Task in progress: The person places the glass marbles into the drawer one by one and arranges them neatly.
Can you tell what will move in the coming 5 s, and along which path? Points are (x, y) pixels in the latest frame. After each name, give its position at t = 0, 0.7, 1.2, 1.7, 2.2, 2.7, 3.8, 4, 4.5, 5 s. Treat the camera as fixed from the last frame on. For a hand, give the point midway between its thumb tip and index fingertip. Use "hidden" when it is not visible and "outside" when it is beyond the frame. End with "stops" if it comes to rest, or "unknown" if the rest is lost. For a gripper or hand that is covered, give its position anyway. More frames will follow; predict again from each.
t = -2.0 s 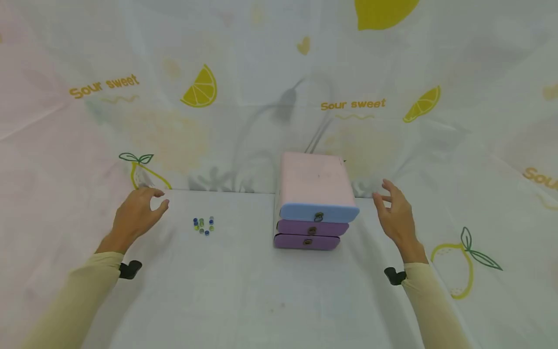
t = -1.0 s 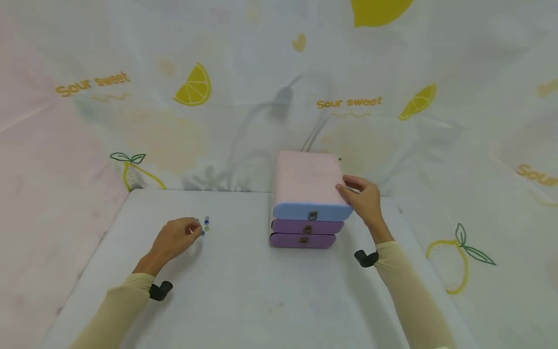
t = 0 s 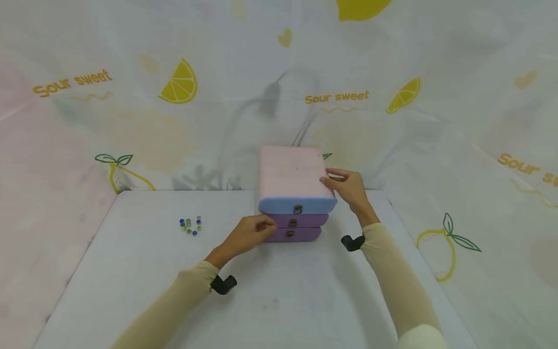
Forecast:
blue plastic drawer: (297, 206) (297, 206) (301, 204) (301, 206) (300, 209) (300, 211) (302, 230) stops
left hand: (271, 230) (293, 216) (295, 213) (298, 217) (298, 222) (299, 227) (302, 266) (303, 270) (304, 277) (299, 280)

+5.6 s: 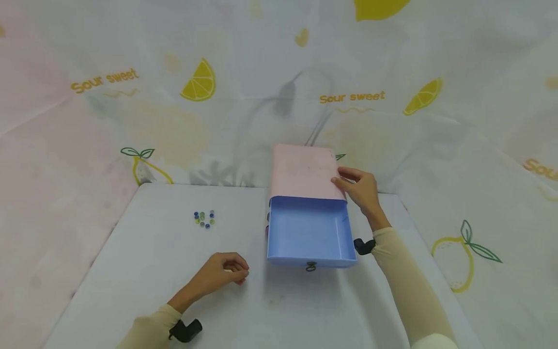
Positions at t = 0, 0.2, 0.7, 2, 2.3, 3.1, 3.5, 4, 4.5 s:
green glass marble: (197, 222) (197, 222) (197, 222) (197, 222) (197, 222) (200, 219) (201, 218) (200, 216) (209, 207)
left hand: (243, 274) (228, 250) (204, 222) (187, 219) (187, 218) (193, 219) (195, 218) (193, 217) (202, 209)

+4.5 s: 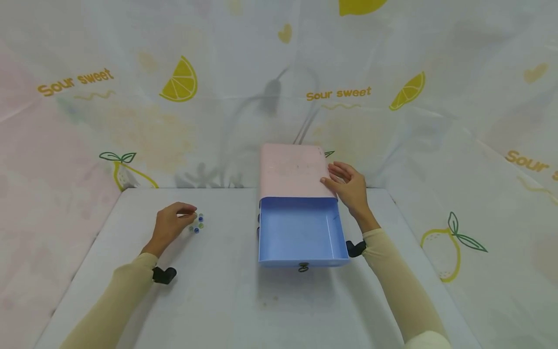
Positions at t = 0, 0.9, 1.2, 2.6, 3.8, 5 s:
green glass marble: (195, 211) (235, 200) (248, 201) (285, 244) hidden hidden
left hand: (189, 213) (228, 203) (241, 204) (278, 249) (273, 255) (256, 222)

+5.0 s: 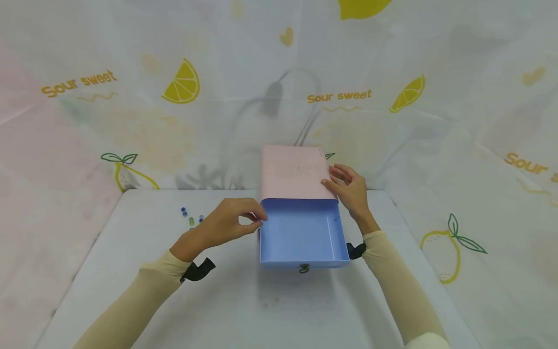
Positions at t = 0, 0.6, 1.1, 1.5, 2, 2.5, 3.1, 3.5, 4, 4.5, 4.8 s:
gray-green glass marble: hidden hidden hidden (192, 230) (193, 229) (194, 224) (211, 211) (235, 202) (264, 201) (281, 213) (289, 220)
left hand: (257, 224) (207, 213) (188, 224) (187, 230) (187, 231) (187, 226) (206, 211) (229, 203) (259, 202) (277, 216) (285, 223)

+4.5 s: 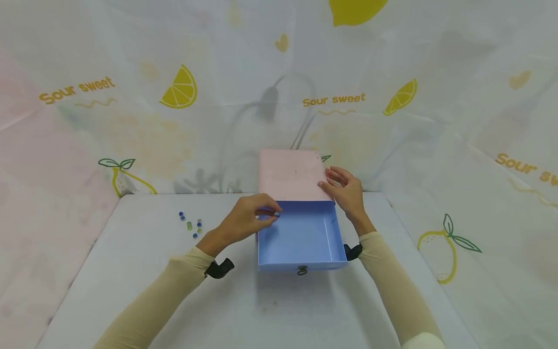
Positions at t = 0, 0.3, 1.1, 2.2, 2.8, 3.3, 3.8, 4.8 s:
gray-green glass marble: (277, 214) (285, 221) (298, 251) hidden hidden hidden hidden hidden
left hand: (273, 218) (281, 225) (296, 254) (286, 248) (237, 203) (201, 217) (195, 230) (186, 237)

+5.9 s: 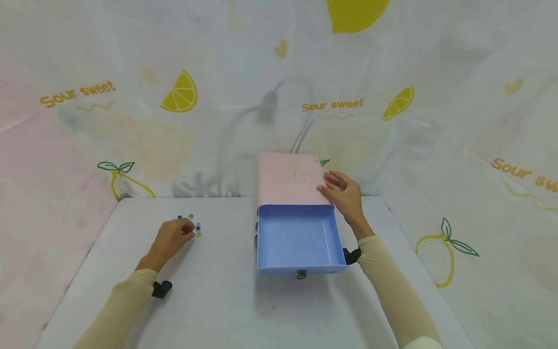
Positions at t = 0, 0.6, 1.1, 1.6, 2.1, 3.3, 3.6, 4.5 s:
blue glass marble: (194, 230) (216, 217) (236, 209) (250, 210) (262, 219) (276, 254) stops
left hand: (187, 233) (211, 219) (231, 212) (246, 213) (257, 223) (273, 261) stops

